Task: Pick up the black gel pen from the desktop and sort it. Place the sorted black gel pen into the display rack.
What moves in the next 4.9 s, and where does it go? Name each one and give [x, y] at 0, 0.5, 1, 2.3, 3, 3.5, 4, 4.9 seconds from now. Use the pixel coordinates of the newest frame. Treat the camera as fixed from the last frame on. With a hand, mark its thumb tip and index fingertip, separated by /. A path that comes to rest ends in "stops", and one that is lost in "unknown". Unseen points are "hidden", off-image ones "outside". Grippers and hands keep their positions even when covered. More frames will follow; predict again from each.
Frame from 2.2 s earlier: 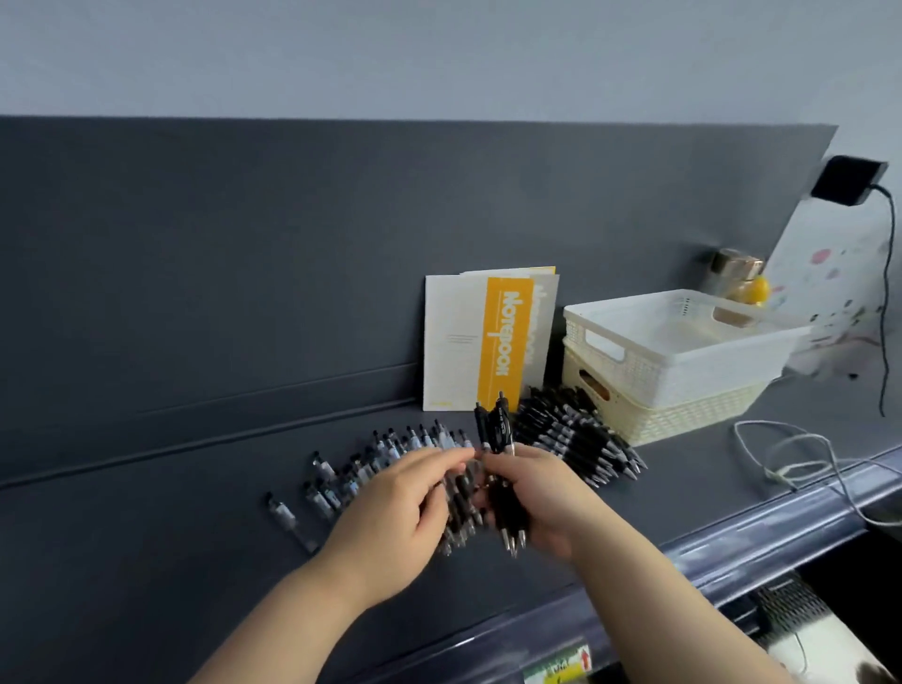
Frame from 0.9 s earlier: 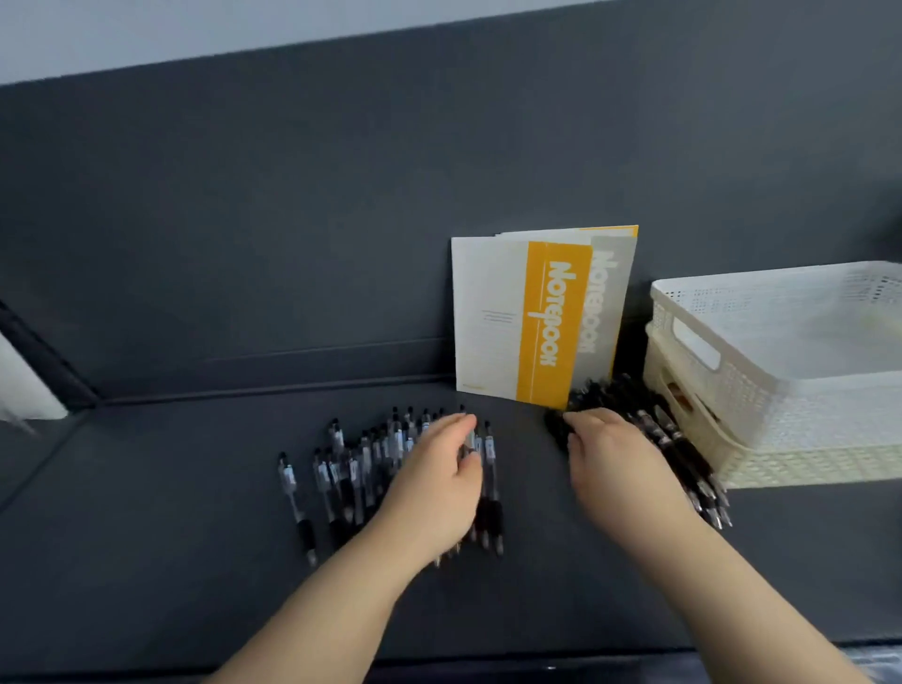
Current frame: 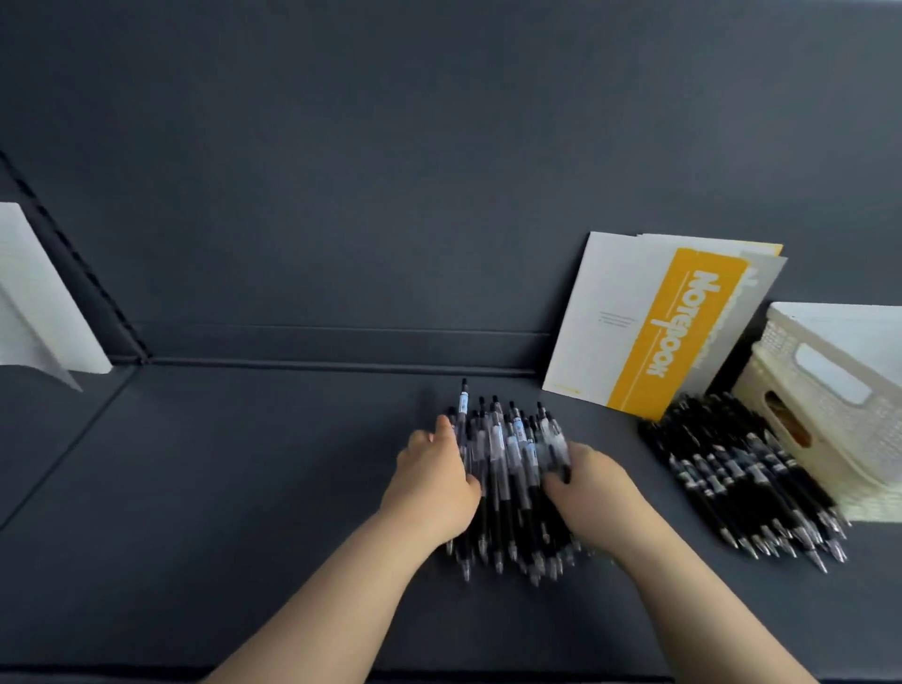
bunch of transparent gel pens: [496, 487] [508, 488] [467, 462] outside outside outside outside outside
left hand: [470, 467]/[439, 402] [449, 453]/[430, 405] [411, 456]/[418, 428] outside outside outside outside outside
right hand: [552, 471]/[559, 480] [558, 478]/[575, 489] [516, 427]/[517, 436] outside outside outside outside outside

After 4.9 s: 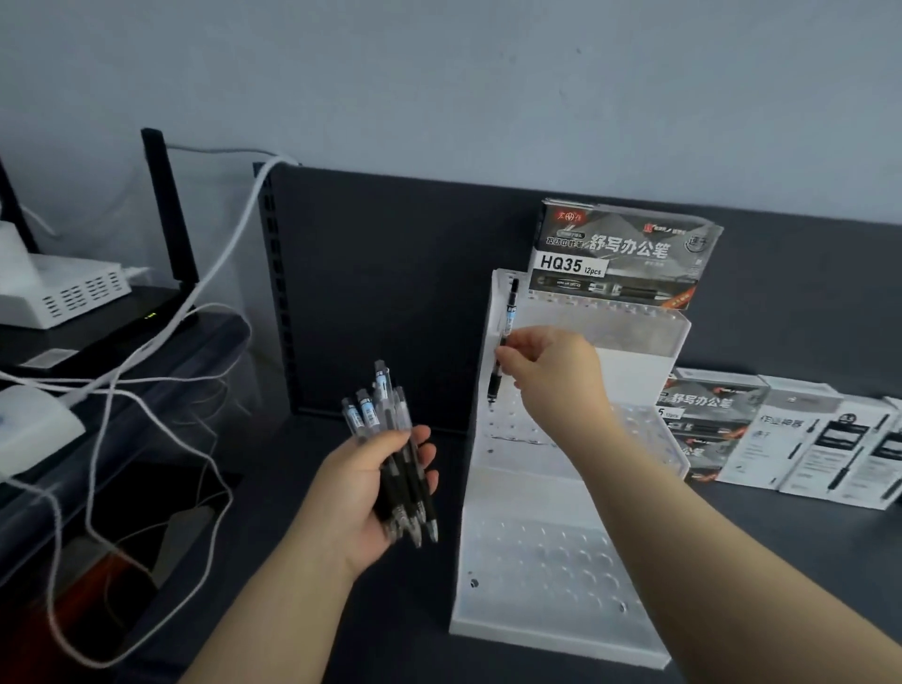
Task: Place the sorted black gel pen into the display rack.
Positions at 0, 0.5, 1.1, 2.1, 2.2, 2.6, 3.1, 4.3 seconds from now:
bunch of transparent gel pens: [395, 458] [397, 453] [409, 454] [399, 423] [399, 424] [405, 421] [416, 432] [419, 426]
transparent gel pen with black grip: hidden hidden hidden [547, 329] [545, 323] [528, 344] [521, 360] [521, 357]
left hand: [413, 431]/[425, 419] [416, 426]/[430, 419] [433, 429]/[453, 418] [425, 396]/[427, 387] [423, 395]/[426, 387] [433, 399]/[437, 386] [444, 407]/[451, 394] [452, 399]/[451, 392]
right hand: [503, 344]/[496, 346] [495, 360]/[495, 367] [418, 446]/[432, 442] [544, 338]/[538, 335] [543, 333]/[538, 327] [530, 349]/[522, 344] [523, 367]/[524, 360] [546, 338]/[547, 342]

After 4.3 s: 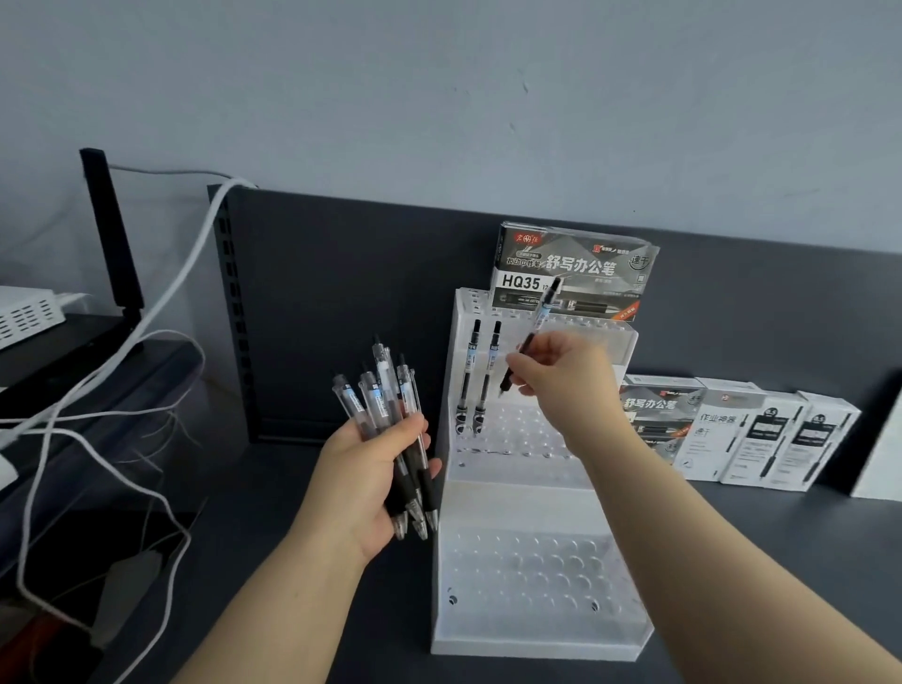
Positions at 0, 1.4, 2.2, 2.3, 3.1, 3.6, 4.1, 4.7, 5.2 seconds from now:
bunch of transparent gel pens: [395, 444] [431, 424] [423, 441] [426, 439] [470, 438] [446, 445] [464, 445] [474, 452] [538, 447]
transparent gel pen with black grip: [531, 336] [510, 371] stops
transparent gel pen with black grip: hidden [476, 419] [525, 372] [524, 374] [534, 371] stops
transparent gel pen with black grip: hidden hidden hidden hidden hidden [572, 335] [544, 373] [552, 374] [552, 374]
left hand: [426, 416]/[425, 409] [471, 397]/[466, 389] [446, 401]/[453, 407] [450, 397]/[459, 400] [501, 384]/[507, 380] [466, 388]/[468, 401] [477, 386]/[481, 402] [476, 385]/[496, 392] [542, 385]/[570, 400]
right hand: [511, 352]/[513, 356] [464, 427]/[469, 422] [522, 385]/[513, 388] [523, 389]/[511, 389] [484, 434]/[490, 431] [559, 360]/[551, 355] [546, 401]/[551, 416] [536, 396]/[552, 417] [544, 426]/[556, 445]

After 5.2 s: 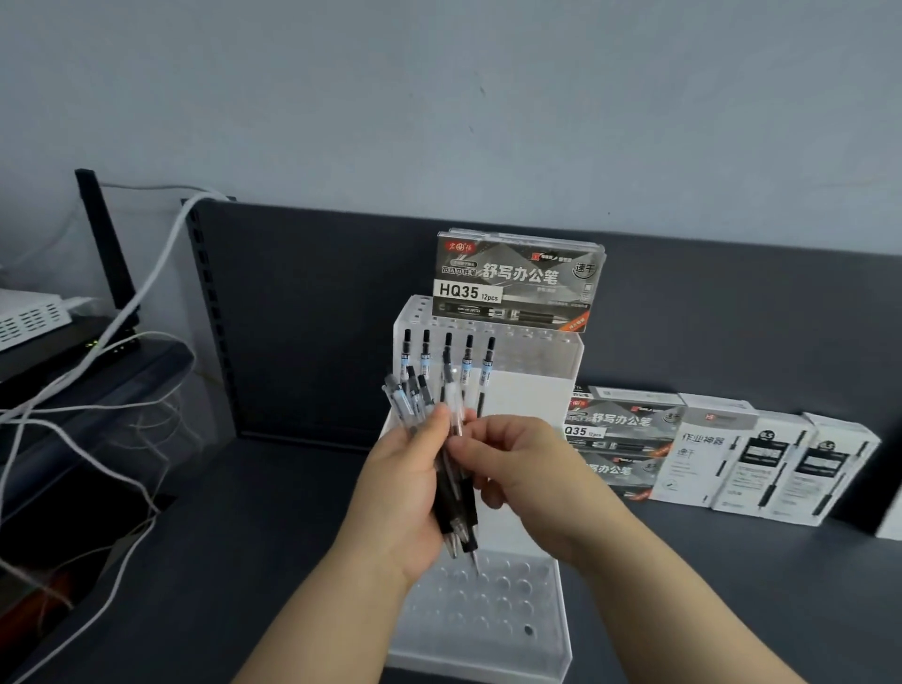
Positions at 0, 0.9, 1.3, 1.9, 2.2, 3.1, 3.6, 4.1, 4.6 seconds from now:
bunch of transparent gel pens: [440, 463] [394, 467] [387, 470] [419, 456] [461, 458] [425, 427] [419, 428] [427, 448] hidden
transparent gel pen with black grip: [461, 458] [504, 391] stops
transparent gel pen with black grip: hidden hidden hidden hidden [484, 469] [520, 389] stops
left hand: [449, 399]/[481, 416] [406, 405]/[424, 416] [398, 407]/[417, 415] [425, 394]/[449, 407] [473, 399]/[505, 410] [441, 392]/[459, 399] [438, 394]/[455, 401] [444, 402]/[474, 400] [483, 391]/[512, 382]
right hand: [448, 441]/[453, 462] [502, 400]/[494, 407] [494, 404]/[498, 413] [463, 431]/[471, 458] [468, 453]/[465, 464] [516, 391]/[514, 397] [517, 403]/[518, 415] [514, 402]/[529, 399] [511, 425]/[510, 424]

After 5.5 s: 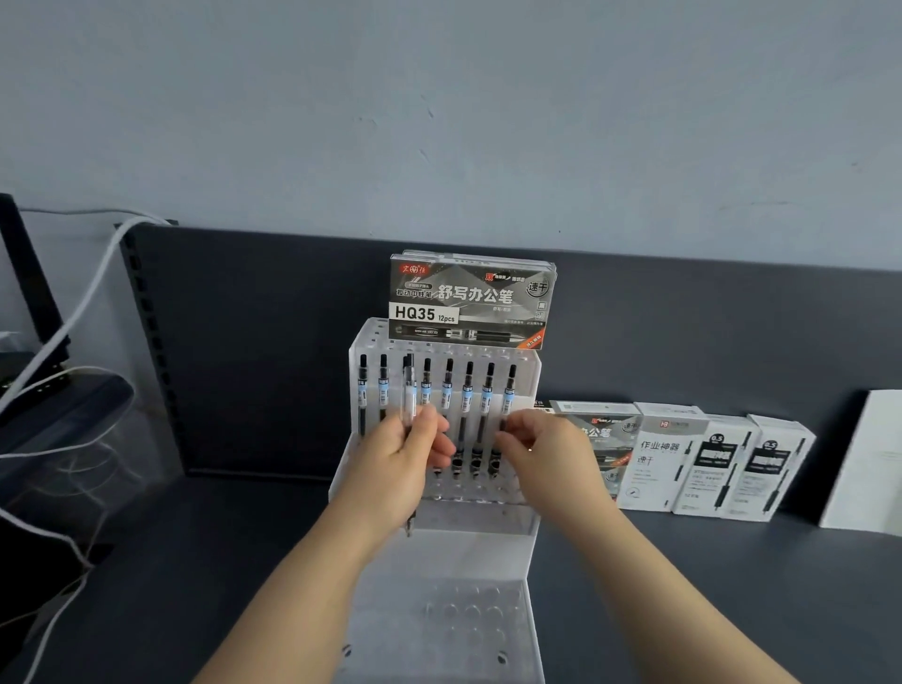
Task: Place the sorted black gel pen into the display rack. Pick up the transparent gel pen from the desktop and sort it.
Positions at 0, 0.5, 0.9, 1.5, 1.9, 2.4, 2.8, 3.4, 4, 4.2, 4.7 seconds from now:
transparent gel pen with black grip: [409, 440] [446, 460] [545, 377] [520, 421] [524, 410] stops
left hand: [426, 402]/[450, 428] [466, 424]/[490, 419] [482, 473]/[481, 448] [484, 481]/[478, 477] [475, 486]/[471, 483] outside/[868, 601] outside outside outside outside outside
right hand: [500, 427]/[495, 427] [447, 488]/[439, 487] [529, 395]/[527, 390] [518, 439]/[511, 429] [539, 454]/[537, 444] outside/[896, 624] outside outside outside outside outside

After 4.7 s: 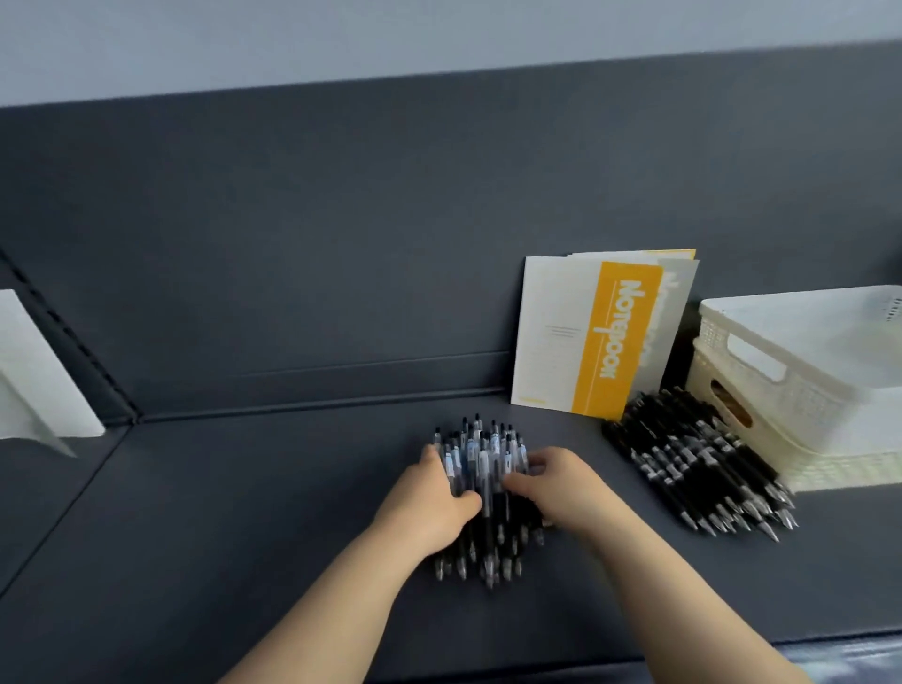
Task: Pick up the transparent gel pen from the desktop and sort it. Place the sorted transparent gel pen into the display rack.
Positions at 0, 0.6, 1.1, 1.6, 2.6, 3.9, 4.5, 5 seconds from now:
bunch of transparent gel pens: [482, 494] [397, 492] [262, 536] outside outside outside outside outside
left hand: [471, 488]/[429, 442] [416, 485]/[409, 480] [273, 511]/[288, 506] outside outside outside outside outside
right hand: [499, 474]/[514, 480] [519, 456]/[543, 399] [274, 516]/[292, 420] outside outside outside outside outside

